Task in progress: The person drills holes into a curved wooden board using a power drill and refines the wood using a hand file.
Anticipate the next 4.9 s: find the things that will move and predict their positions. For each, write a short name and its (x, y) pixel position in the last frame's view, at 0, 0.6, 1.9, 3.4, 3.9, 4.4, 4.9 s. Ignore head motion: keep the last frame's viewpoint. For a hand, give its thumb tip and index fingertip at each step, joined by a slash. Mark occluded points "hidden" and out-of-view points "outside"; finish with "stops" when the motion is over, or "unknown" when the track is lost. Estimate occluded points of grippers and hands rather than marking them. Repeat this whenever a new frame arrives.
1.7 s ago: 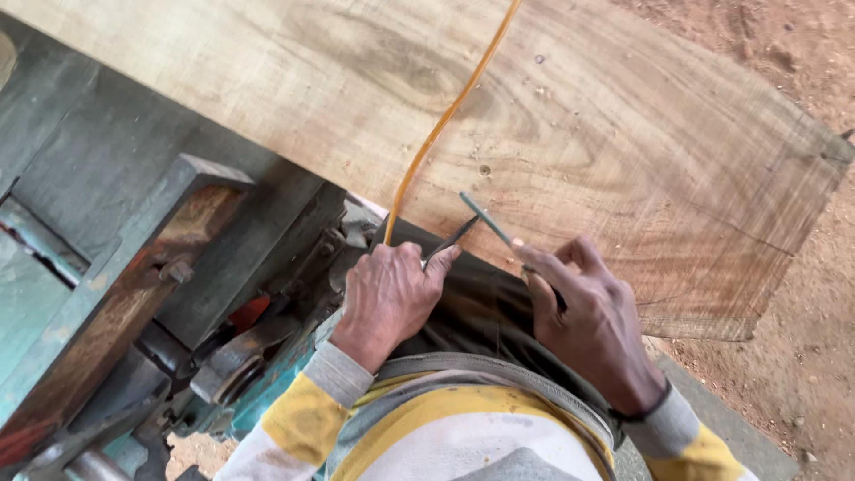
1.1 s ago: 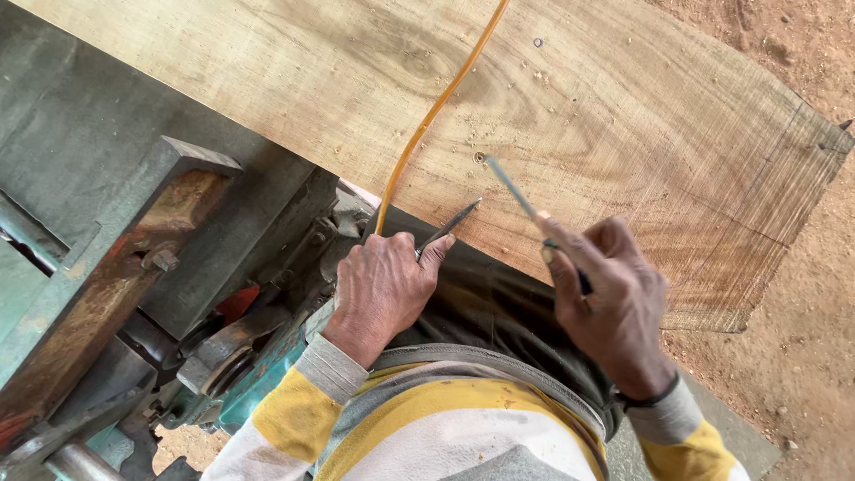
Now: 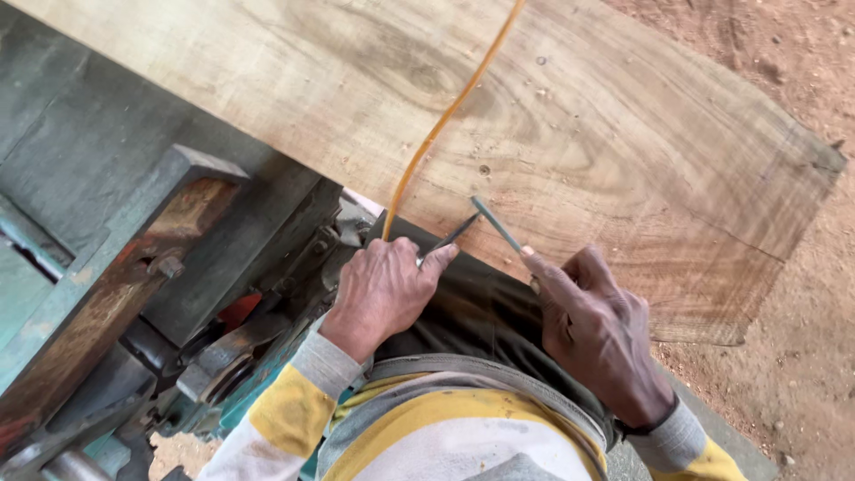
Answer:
hand file with blue handle: (518, 249) (486, 208) (518, 248) (507, 241) (501, 231) (484, 215) (500, 242)
right hand: (538, 276)/(519, 238) (520, 253)/(497, 214) (536, 273)/(519, 242) (535, 271)/(512, 237) (533, 270)/(509, 234) (519, 260)/(495, 223) (527, 273)/(506, 241)

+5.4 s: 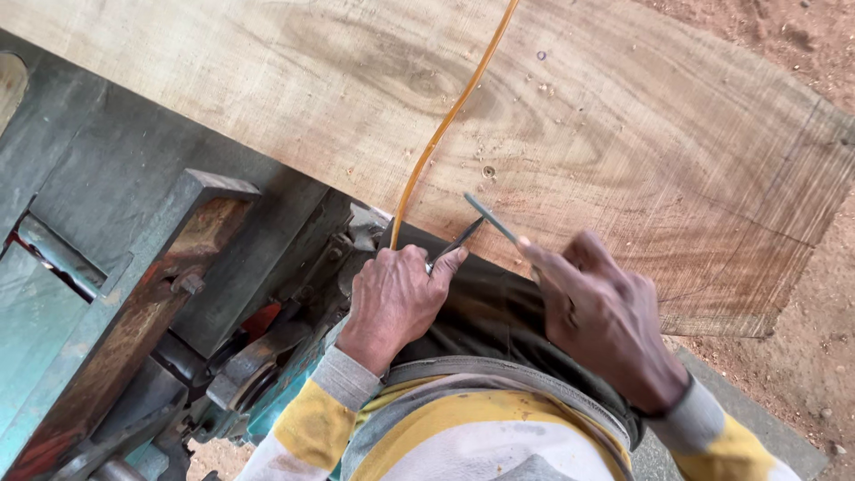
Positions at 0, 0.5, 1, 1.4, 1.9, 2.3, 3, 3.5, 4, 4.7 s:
teal corded power drill: (310, 358) (309, 364) (307, 366) (362, 361) (324, 400) (297, 429) (364, 393) (570, 367) outside outside
hand file with blue handle: (516, 242) (494, 222) (591, 186) (590, 187) (588, 205) (599, 227) (610, 200) stops
left hand: (460, 250)/(419, 282) (459, 253)/(418, 284) (450, 249)/(408, 280) (443, 254)/(409, 291) (345, 281)/(360, 318) (314, 316)/(341, 326) outside/(169, 131) (503, 34)/(502, 78) (450, 33)/(462, 129) outside
right hand: (541, 274)/(520, 238) (526, 250)/(507, 225) (591, 213)/(598, 180) (592, 217)/(596, 183) (589, 232)/(592, 198) (597, 249)/(615, 208) (477, 410)/(468, 355) outside/(683, 416) outside unknown

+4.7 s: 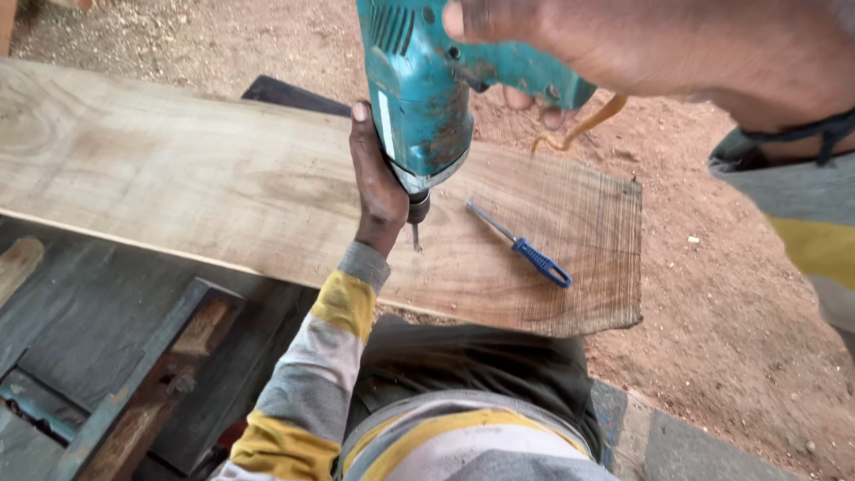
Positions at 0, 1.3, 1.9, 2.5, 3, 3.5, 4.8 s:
teal corded power drill: (425, 87) (438, 138) (444, 127) (453, 122) (450, 125) (458, 127) (461, 129)
left hand: (353, 115)/(404, 101) outside/(434, 45) outside/(454, 25) outside/(459, 6) (421, 5)/(455, 14) (429, 10)/(457, 10) (413, 17)/(445, 11)
right hand: (469, 44)/(481, 4) (506, 117)/outside (547, 77)/outside (535, 91)/outside unknown

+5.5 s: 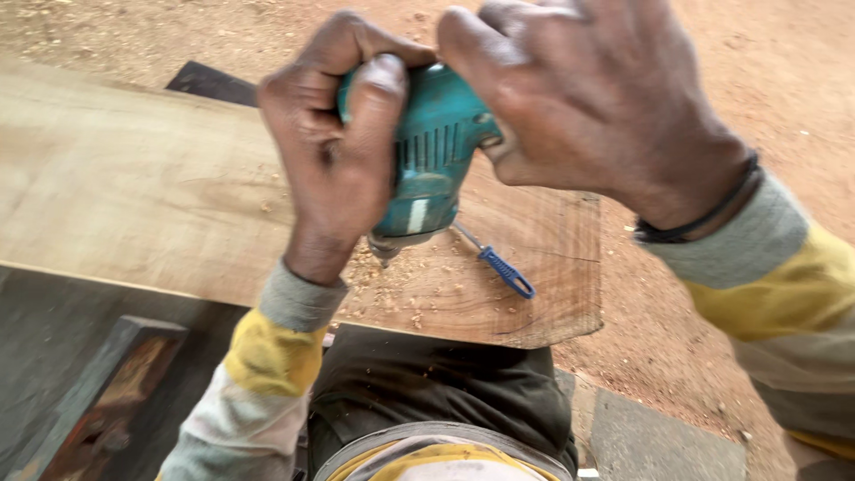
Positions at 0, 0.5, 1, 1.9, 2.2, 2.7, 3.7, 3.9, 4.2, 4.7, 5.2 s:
teal corded power drill: (427, 160) (448, 156) (447, 153) (451, 167) (451, 159) (446, 162) (446, 161) (443, 160) (442, 161) (448, 168) (425, 179)
left hand: (381, 58)/(418, 63) (395, 59)/(430, 68) (397, 56)/(428, 75) (403, 73)/(433, 82) (403, 69)/(434, 80) (399, 69)/(429, 81) (400, 74)/(429, 88) (399, 70)/(428, 89) (395, 72)/(425, 88) (399, 93)/(426, 99) (409, 173)/(401, 141)
right hand: (506, 88)/(480, 40) (514, 93)/(510, 49) (519, 99)/(523, 60) (512, 93)/(496, 54) (523, 98)/(499, 54) (520, 103)/(489, 55) (505, 101)/(487, 55) (500, 97)/(489, 57) (506, 98)/(489, 57) (495, 90)/(490, 65) (465, 115)/(454, 81)

